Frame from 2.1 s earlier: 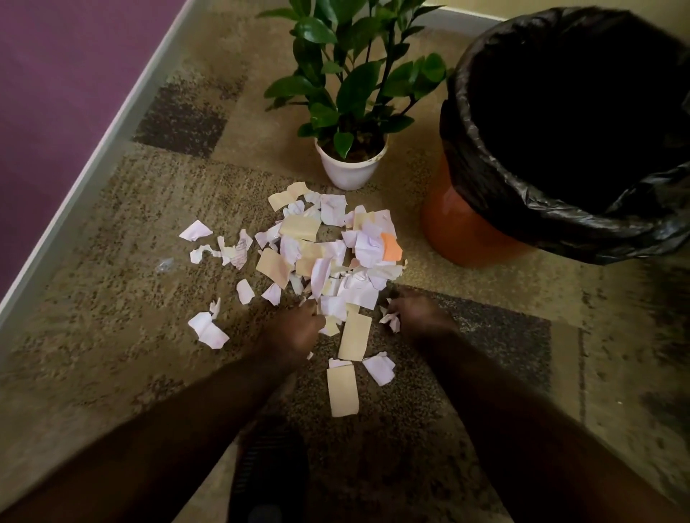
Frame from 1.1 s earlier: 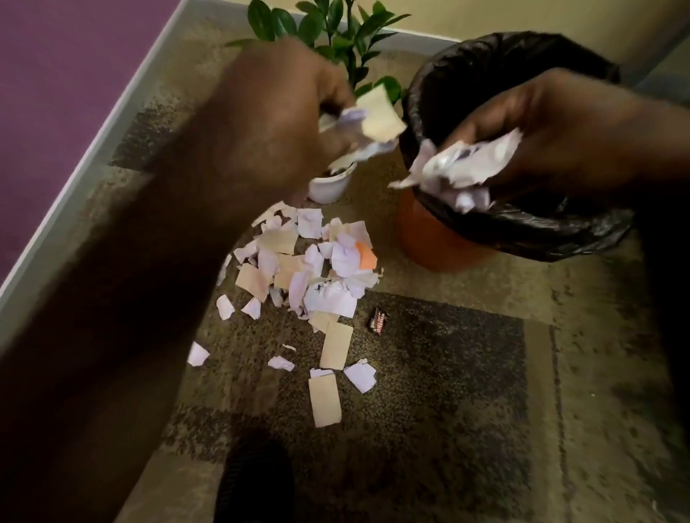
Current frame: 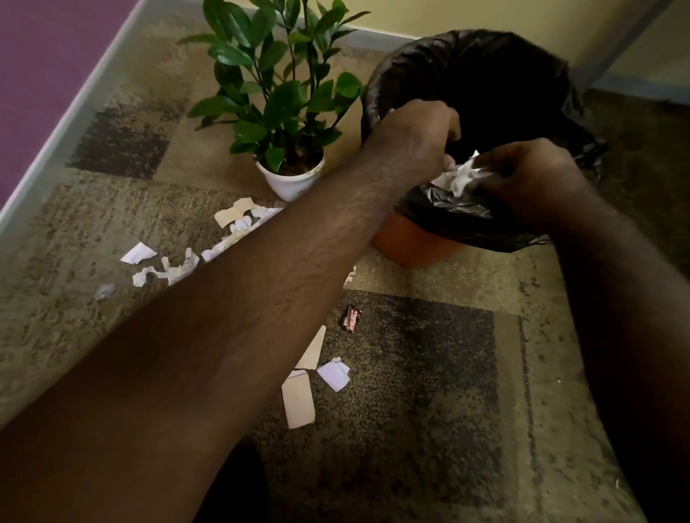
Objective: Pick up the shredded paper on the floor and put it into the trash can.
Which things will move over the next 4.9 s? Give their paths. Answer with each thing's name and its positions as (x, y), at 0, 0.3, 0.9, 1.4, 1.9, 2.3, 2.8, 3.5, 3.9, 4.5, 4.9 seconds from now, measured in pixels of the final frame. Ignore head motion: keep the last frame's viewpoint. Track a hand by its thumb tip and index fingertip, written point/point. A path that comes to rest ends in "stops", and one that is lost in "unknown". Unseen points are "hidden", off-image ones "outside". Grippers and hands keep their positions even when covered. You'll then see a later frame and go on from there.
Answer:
tan rectangular paper piece: (298, 400) (298, 400) (298, 400) (298, 400) (299, 399) (299, 395) (296, 397) (288, 385) (275, 259) (464, 103) (461, 167)
white paper scrap: (334, 374) (334, 374) (334, 374) (334, 374) (330, 370) (327, 370) (319, 372) hidden hidden (501, 174) (484, 181)
tan rectangular paper piece: (313, 348) (313, 348) (313, 348) (313, 348) (313, 348) (306, 344) (302, 359) (296, 375) stops
left hand: (456, 152)/(457, 126) (420, 86)/(443, 75) (247, 341)/(256, 321) (262, 369)/(274, 329) (310, 401)/(291, 353) (300, 406)/(303, 355) (286, 388)/(291, 361) (282, 392)/(275, 383) (274, 272)/(266, 257) (457, 108)/(441, 83) (463, 163)/(472, 122)
right hand: (469, 182)/(473, 162) (484, 143)/(460, 126) (361, 301)/(358, 276) (352, 314)/(345, 286) (318, 386)/(328, 313) (325, 382)/(304, 328) (314, 371)/(302, 350) (329, 361)/(318, 359) (322, 268)/(310, 267) (498, 146)/(496, 135) (499, 144)/(492, 139)

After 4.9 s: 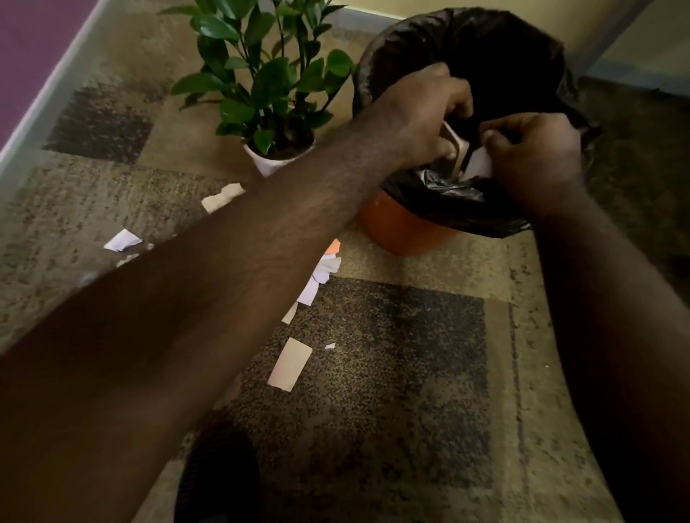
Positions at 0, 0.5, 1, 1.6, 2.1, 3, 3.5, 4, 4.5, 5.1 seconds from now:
tan rectangular paper piece: (290, 364) (290, 364) (290, 364) (290, 364) (294, 338) (269, 301) (282, 331) (288, 331) (279, 253) hidden
long crumpled white paper piece: hidden hidden hidden hidden hidden (328, 285) (328, 278) (341, 318) (397, 152) (463, 130)
left hand: (457, 145)/(466, 103) (282, 128)/(305, 110) (259, 353)/(267, 325) (258, 344)/(266, 339) (279, 387)/(287, 382) (270, 336)/(279, 317) (269, 327)/(291, 296) (270, 366)/(289, 350) (275, 242)/(293, 229) (429, 129)/(440, 110)
right hand: (493, 126)/(486, 121) (356, 162)/(334, 153) (293, 393)/(300, 327) (331, 343)/(321, 345) (328, 297)/(320, 255) (334, 294)/(327, 282) (363, 302)/(343, 293) (381, 344)/(357, 328) (435, 199)/(419, 170) (472, 163)/(464, 151)

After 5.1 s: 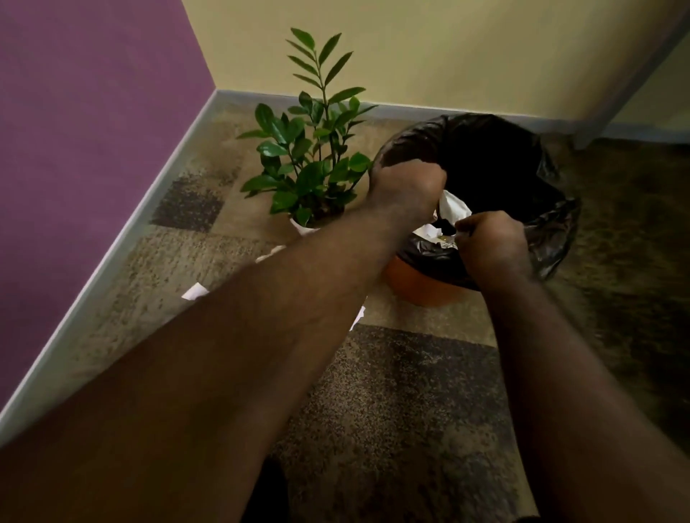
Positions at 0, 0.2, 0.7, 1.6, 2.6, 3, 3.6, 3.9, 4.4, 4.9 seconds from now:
bunch of small white paper scraps: (223, 306) (223, 306) (223, 306) (223, 306) (223, 306) (235, 313) (235, 309) (240, 279) (337, 154) (458, 183)
bunch of lilac and tan paper scraps: hidden hidden (304, 325) (305, 319) (291, 319) (288, 327) (292, 319) (300, 296) (384, 171) (466, 213)
left hand: (425, 209)/(433, 194) (420, 207)/(430, 197) (370, 177)/(387, 173) (188, 312)/(194, 294) (182, 288)/(183, 285) (244, 329)/(237, 302) (221, 311)/(233, 301) (225, 275)/(232, 269) (322, 155)/(329, 145) (444, 191)/(452, 183)
right hand: (463, 233)/(457, 223) (455, 229)/(453, 221) (426, 183)/(419, 174) (319, 338)/(316, 303) (281, 333)/(284, 294) (289, 336)/(280, 307) (302, 309)/(286, 305) (307, 297)/(286, 287) (393, 170)/(394, 176) (458, 210)/(466, 223)

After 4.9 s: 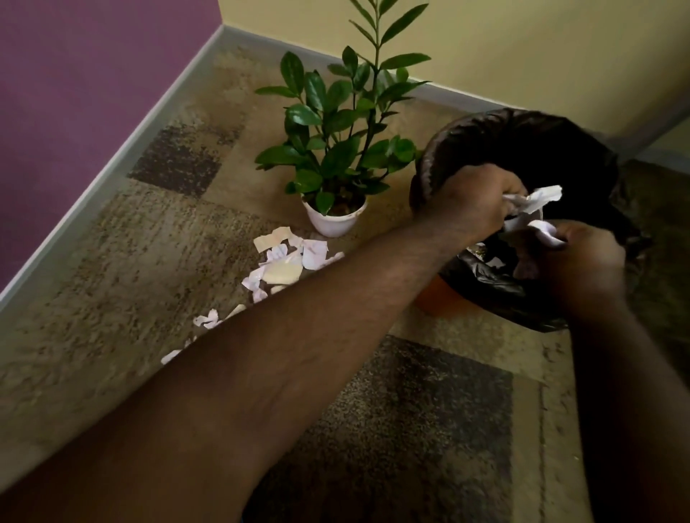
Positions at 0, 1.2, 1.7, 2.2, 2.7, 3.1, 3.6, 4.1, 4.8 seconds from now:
bunch of white paper scraps: (171, 356) (171, 356) (195, 373) (206, 352) (215, 333) (202, 336) (319, 225) (489, 172) hidden
bunch of lilac and cream paper scraps: (314, 342) (314, 342) (299, 345) (294, 342) (306, 349) (321, 337) (406, 232) (529, 205) hidden
left hand: (510, 205)/(520, 196) (202, 314)/(214, 281) (204, 373)/(208, 321) (210, 333)/(219, 301) (212, 339)/(212, 337) (198, 336)/(202, 335) (325, 206)/(327, 201) (479, 154)/(491, 150) (481, 209)/(527, 185)
right hand: (521, 230)/(524, 246) (323, 337)/(325, 286) (296, 375)/(290, 305) (295, 355)/(289, 333) (311, 351)/(303, 343) (314, 333)/(312, 329) (392, 229)/(391, 218) (517, 192)/(520, 186) (505, 210)/(508, 203)

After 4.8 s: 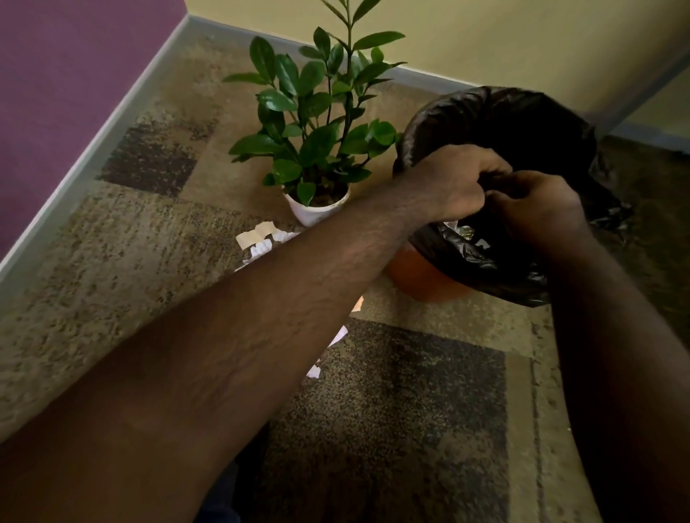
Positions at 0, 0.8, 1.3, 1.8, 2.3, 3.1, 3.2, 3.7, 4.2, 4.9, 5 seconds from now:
bunch of tan and pale pink paper scraps: (228, 327) (228, 327) (251, 322) (255, 336) (235, 332) (187, 377) (188, 379) (182, 364) (294, 165) (506, 169) hidden
pale lilac paper scrap: (340, 335) (340, 335) (286, 340) (282, 384) (294, 377) (290, 388) (289, 396) (295, 372) (442, 161) (504, 207) (506, 209)
left hand: (465, 188)/(509, 162) (234, 341)/(219, 292) (250, 347)/(262, 304) (238, 350)/(248, 338) (224, 363)/(222, 353) (184, 410)/(194, 376) (191, 397)/(196, 375) (190, 359)/(190, 355) (301, 180)/(299, 167) (498, 195)/(495, 184) unknown
right hand: (489, 189)/(491, 181) (319, 374)/(329, 306) (291, 365)/(280, 336) (286, 365)/(277, 354) (305, 390)/(295, 348) (294, 395)/(295, 381) (294, 395)/(297, 383) (306, 371)/(309, 368) (431, 172)/(431, 164) (495, 213)/(508, 220) (492, 220)/(508, 223)

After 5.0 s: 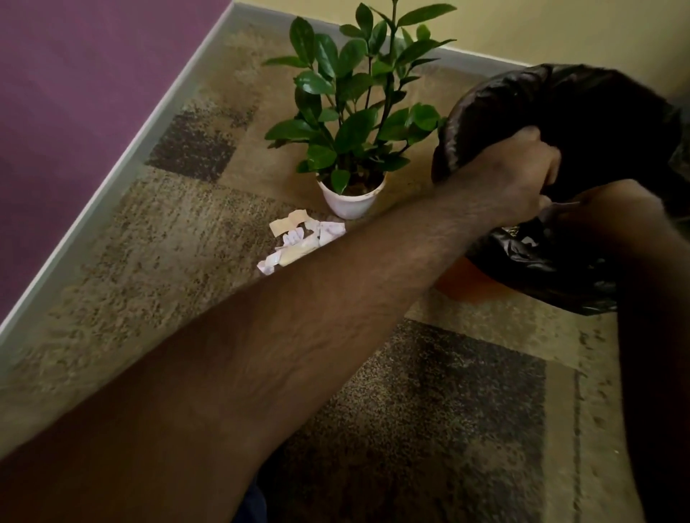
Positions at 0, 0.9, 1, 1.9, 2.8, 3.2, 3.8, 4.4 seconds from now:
pair of small white paper scraps: (231, 348) (231, 348) (234, 349) (256, 349) (538, 182) hidden hidden hidden
right hand: (544, 215)/(562, 219) (345, 350)/(339, 330) (343, 365)/(345, 336) (346, 348)/(341, 344) (543, 202)/(554, 206) (552, 202)/(553, 200) (374, 216)/(370, 219) (342, 279)/(368, 233)

